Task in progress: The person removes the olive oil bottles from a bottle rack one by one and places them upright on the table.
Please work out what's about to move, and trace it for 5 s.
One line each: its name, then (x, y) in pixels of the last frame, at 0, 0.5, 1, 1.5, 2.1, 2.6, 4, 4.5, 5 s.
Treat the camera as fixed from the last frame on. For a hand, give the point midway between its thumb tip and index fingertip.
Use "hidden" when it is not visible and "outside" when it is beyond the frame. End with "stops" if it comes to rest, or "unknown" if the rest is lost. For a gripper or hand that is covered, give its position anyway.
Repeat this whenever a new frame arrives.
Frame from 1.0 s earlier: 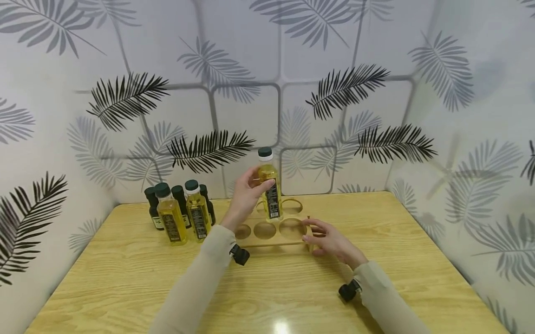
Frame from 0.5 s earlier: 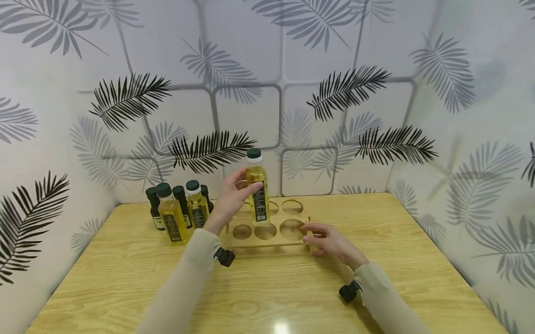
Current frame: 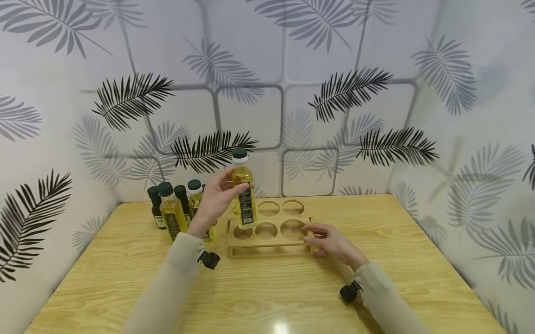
yellow olive oil bottle with green cap: (244, 190) (231, 197) (214, 211) (196, 220) (173, 224) (158, 230) (146, 222) stops
left hand: (249, 176) (236, 182) (221, 195) (205, 204) (182, 210) (167, 213) (153, 206) (150, 204) (150, 204)

